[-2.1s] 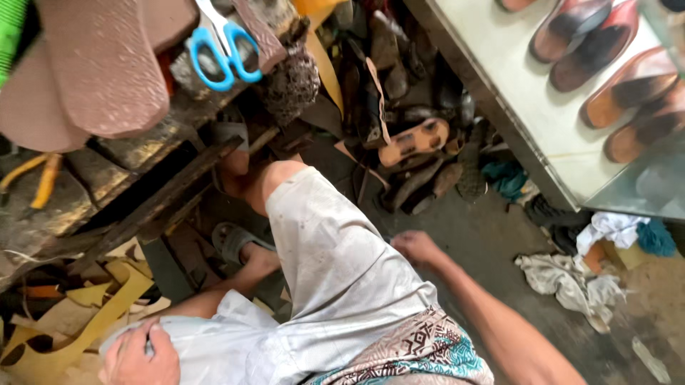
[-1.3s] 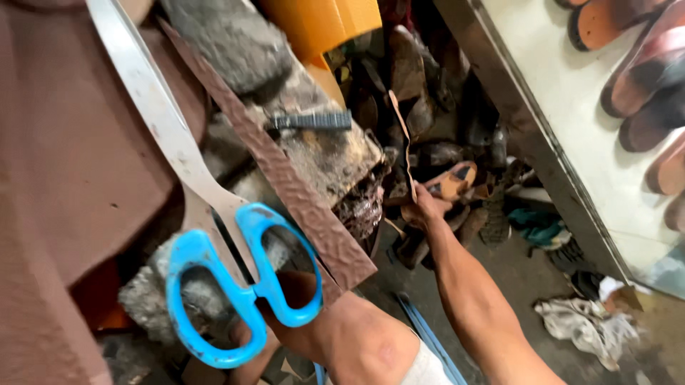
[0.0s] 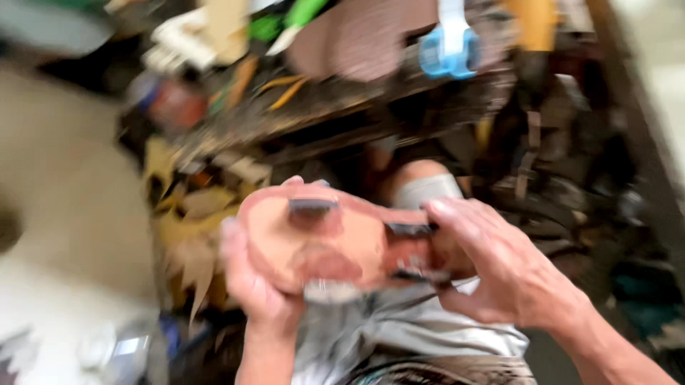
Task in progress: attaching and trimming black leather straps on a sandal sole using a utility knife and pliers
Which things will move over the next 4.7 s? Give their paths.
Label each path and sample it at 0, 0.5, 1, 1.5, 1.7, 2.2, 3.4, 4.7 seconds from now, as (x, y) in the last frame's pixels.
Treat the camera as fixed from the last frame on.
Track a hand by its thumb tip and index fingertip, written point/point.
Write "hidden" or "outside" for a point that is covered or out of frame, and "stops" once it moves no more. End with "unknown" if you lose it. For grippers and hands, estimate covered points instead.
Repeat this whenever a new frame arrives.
brown sandal with black straps: (353, 242) (336, 241) (350, 239) (330, 237) (328, 236) (341, 233) (327, 278) (359, 253)
left hand: (228, 225)/(295, 187) (278, 234)/(270, 206) (305, 231)/(304, 213) (297, 239)/(300, 231) (292, 238)/(297, 230) (291, 232)/(299, 228) (279, 229)/(288, 230) (319, 75)/(335, 81)
right hand: (449, 288)/(435, 207) (433, 258)/(393, 199) (436, 223)/(419, 152) (347, 131)/(347, 101) (337, 113)/(335, 82) (352, 124)/(351, 99) (362, 265)/(365, 252) (374, 119)/(372, 116)

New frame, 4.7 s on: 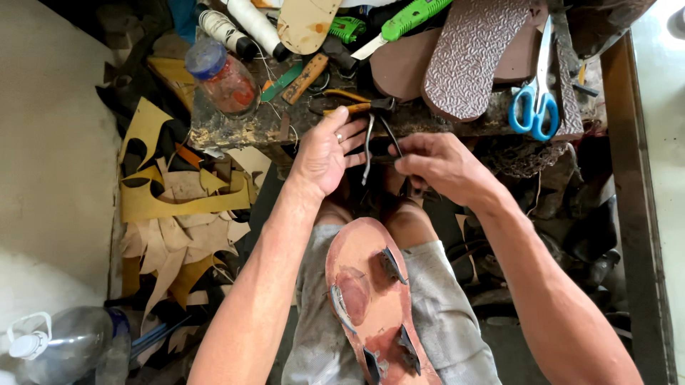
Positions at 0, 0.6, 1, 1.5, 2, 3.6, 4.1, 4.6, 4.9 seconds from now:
brown sandal with black straps: (377, 308) (377, 308) (377, 308) (387, 326) (389, 324) (381, 309) (381, 311) (382, 323) (384, 322)
dark metal pliers: (394, 148) (449, 268) (430, 271) (435, 275) (451, 266) (340, 29) (311, 43) hidden hidden
green utility knife: (407, 21) (407, 21) (407, 21) (407, 21) (407, 21) (407, 21) (431, 138) (453, 240) (464, 295)
left hand: (345, 107)/(352, 112) (348, 101)/(374, 120) (348, 157)/(362, 164) (375, 259)/(373, 252) (383, 264)/(369, 271) (375, 257)/(355, 275) (368, 260)/(364, 272) (367, 262)/(365, 270) (368, 265)/(367, 272)
right hand: (403, 165)/(396, 159) (469, 290)/(452, 284) (463, 293)/(452, 264) (450, 314)/(452, 265) (473, 305)/(453, 264) (308, 47)/(338, 40) unknown

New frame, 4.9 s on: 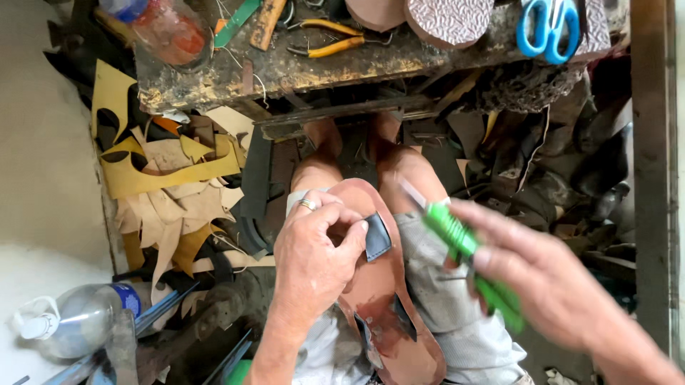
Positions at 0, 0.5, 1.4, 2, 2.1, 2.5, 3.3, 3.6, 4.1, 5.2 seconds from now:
green utility knife: (466, 251) (441, 287) (436, 291) (420, 277) (423, 280) (424, 284) (428, 293) (433, 297) (420, 290) (415, 299)
right hand: (479, 254)/(454, 201) (447, 293)/(421, 242) (440, 300)/(418, 246) (425, 285)/(402, 234) (431, 291)/(407, 239) (432, 293)/(407, 241) (430, 301)/(406, 249) (437, 305)/(406, 252) (427, 302)/(402, 249) (426, 313)/(402, 259)

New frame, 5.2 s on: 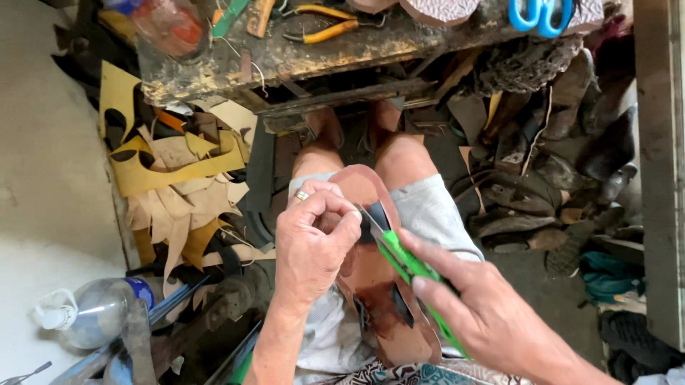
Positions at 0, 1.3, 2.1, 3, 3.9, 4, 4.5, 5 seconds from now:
brown sandal with black straps: (375, 269) (375, 267) (371, 267) (372, 283) (389, 282) (390, 282) (392, 266) (391, 267)
green utility knife: (412, 272) (426, 305) (468, 263) (520, 244) (370, 153) (378, 156) (485, 232) (507, 368)
left hand: (353, 217)/(354, 222) (349, 211)/(348, 217) (323, 280)/(349, 255) (264, 223)/(277, 239) (362, 343)/(361, 357) (355, 346)/(364, 342) (443, 328)/(421, 327) (415, 332)/(408, 337)
right hand: (423, 285)/(400, 236) (439, 320)/(415, 272) (460, 289)/(464, 235) (512, 263)/(512, 217) (375, 197)/(361, 133) (380, 198)/(367, 136) (474, 271)/(481, 203) outside/(499, 339)

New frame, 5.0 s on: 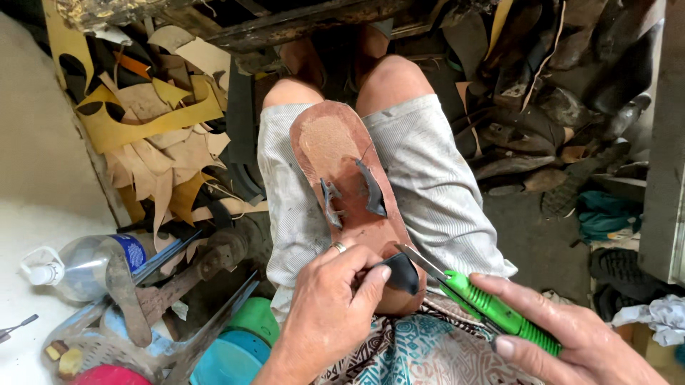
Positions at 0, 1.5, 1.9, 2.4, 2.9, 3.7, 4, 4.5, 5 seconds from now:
green utility knife: (482, 304) (432, 290) (428, 289) (456, 312) (457, 316) (444, 310) (455, 321) (513, 291) (467, 235)
left hand: (383, 271)/(376, 277) (380, 271)/(372, 280) (381, 274)/(375, 280) (376, 274)/(370, 285) (378, 282)/(377, 287) (384, 286)/(379, 295) (379, 286)/(376, 294) (320, 221)/(284, 247) (351, 186)/(321, 211)
right hand: (502, 344)/(476, 276) (453, 336)/(431, 271) (448, 335)/(423, 270) (476, 356)/(448, 294) (476, 356)/(444, 298) (466, 346)/(437, 290) (477, 358)/(449, 302) (511, 325)/(508, 264) (470, 270)/(478, 220)

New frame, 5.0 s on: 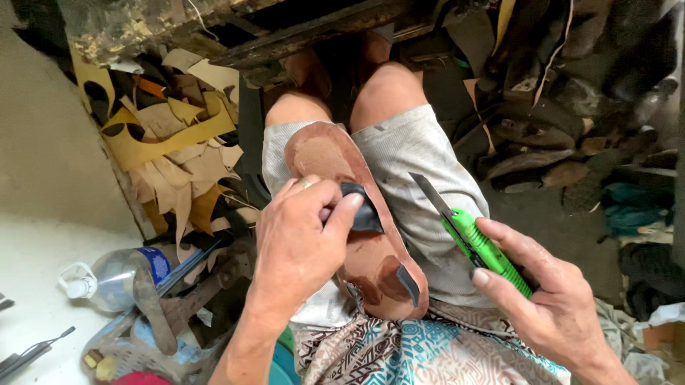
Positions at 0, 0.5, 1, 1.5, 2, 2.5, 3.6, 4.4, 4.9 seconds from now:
brown sandal with black straps: (359, 222) (355, 223) (356, 223) (357, 222) (354, 223) (355, 221) (348, 222) stops
green utility knife: (476, 242) (431, 257) (425, 250) (420, 251) (417, 247) (399, 228) (396, 230) (401, 245) (418, 255)
left hand: (355, 199)/(326, 225) (343, 201)/(321, 228) (344, 191)/(335, 201) (342, 187)/(334, 199) (339, 184)/(332, 199) (335, 187)/(330, 202) (330, 194)/(328, 206) (325, 197)/(324, 209) (341, 217)/(328, 200)
right hand: (481, 277)/(487, 226) (436, 292)/(436, 234) (429, 283)/(429, 227) (425, 284)/(420, 227) (421, 280)/(415, 221) (408, 266)/(398, 210) (407, 269)/(395, 209) (413, 282)/(397, 221) (427, 294)/(418, 231)

